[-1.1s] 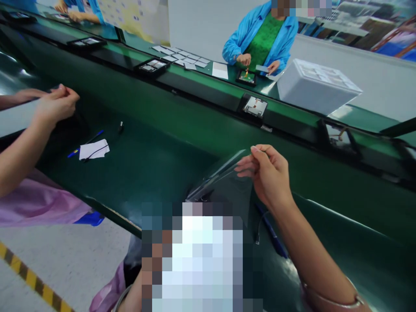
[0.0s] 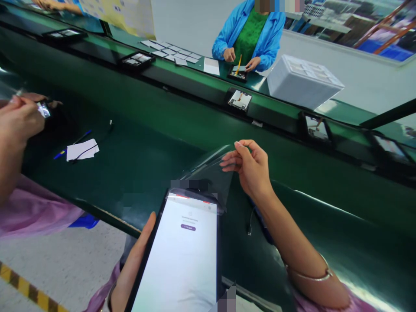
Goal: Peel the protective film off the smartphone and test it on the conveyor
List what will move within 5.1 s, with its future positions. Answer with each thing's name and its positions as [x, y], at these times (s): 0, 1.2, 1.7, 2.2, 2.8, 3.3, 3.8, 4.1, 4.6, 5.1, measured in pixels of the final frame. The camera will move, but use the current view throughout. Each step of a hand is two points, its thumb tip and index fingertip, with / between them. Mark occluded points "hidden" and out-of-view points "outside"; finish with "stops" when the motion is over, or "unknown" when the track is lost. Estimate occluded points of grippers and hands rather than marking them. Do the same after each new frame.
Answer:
black touchscreen tablet: hidden [178, 260] [176, 257] [181, 253] [182, 251] [179, 227] [177, 227] [178, 224] stops
clear protective film: [209, 175] [207, 176] [205, 175] [209, 173] [206, 171] [197, 170] [196, 169] stops
right hand: [234, 142]/[237, 146] [233, 142]/[236, 146] [233, 141]/[236, 146] [234, 141]/[237, 146] [235, 142]/[237, 147] [219, 150]/[222, 154] stops

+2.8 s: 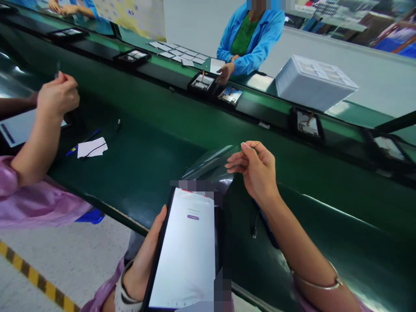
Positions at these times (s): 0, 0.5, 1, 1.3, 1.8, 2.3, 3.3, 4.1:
black touchscreen tablet: [186, 249] [183, 225] [182, 226] [182, 222] stops
clear protective film: [211, 172] [202, 170] [201, 169] [201, 169] [200, 167] [200, 167] [201, 169] [203, 172]
left hand: [171, 209]/[200, 218] [172, 193]/[197, 198] [172, 190]/[195, 193] [171, 190]/[196, 194] [170, 191]/[193, 196] stops
right hand: [241, 143]/[243, 148] [225, 151]/[227, 155] [223, 149]/[225, 153] [223, 148]/[225, 152] [223, 150]/[225, 154] [223, 150]/[226, 154] [224, 150]/[226, 154] [228, 155]/[230, 159]

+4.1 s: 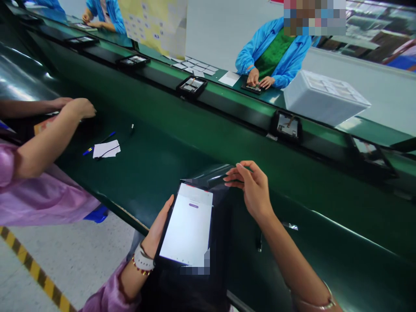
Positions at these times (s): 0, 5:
clear protective film: [211, 179] [220, 213]
right hand: [237, 164]/[239, 168] [248, 192]/[248, 195]

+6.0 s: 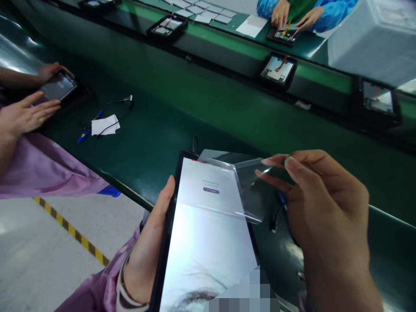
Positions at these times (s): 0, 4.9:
black touchscreen tablet: [208, 238] [205, 248]
clear protective film: [228, 189] [208, 244]
left hand: [180, 178]/[221, 176] [165, 225]/[185, 222]
right hand: [287, 159]/[282, 165] [246, 237]/[237, 241]

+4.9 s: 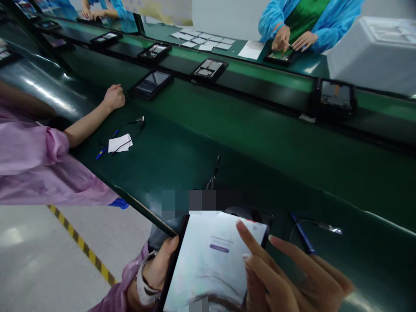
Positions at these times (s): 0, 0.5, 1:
black touchscreen tablet: [213, 269] [208, 252] [207, 242]
left hand: [173, 242]/[193, 240] [180, 219]/[193, 216] [183, 208]/[204, 213]

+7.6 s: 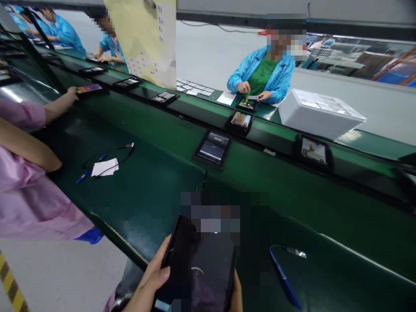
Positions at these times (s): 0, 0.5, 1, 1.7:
black touchscreen tablet: [198, 270] [196, 275] [197, 271] [197, 284]
left hand: [166, 260]/[176, 234] [167, 259]/[176, 235] [164, 255]/[170, 239] [163, 266]/[176, 248]

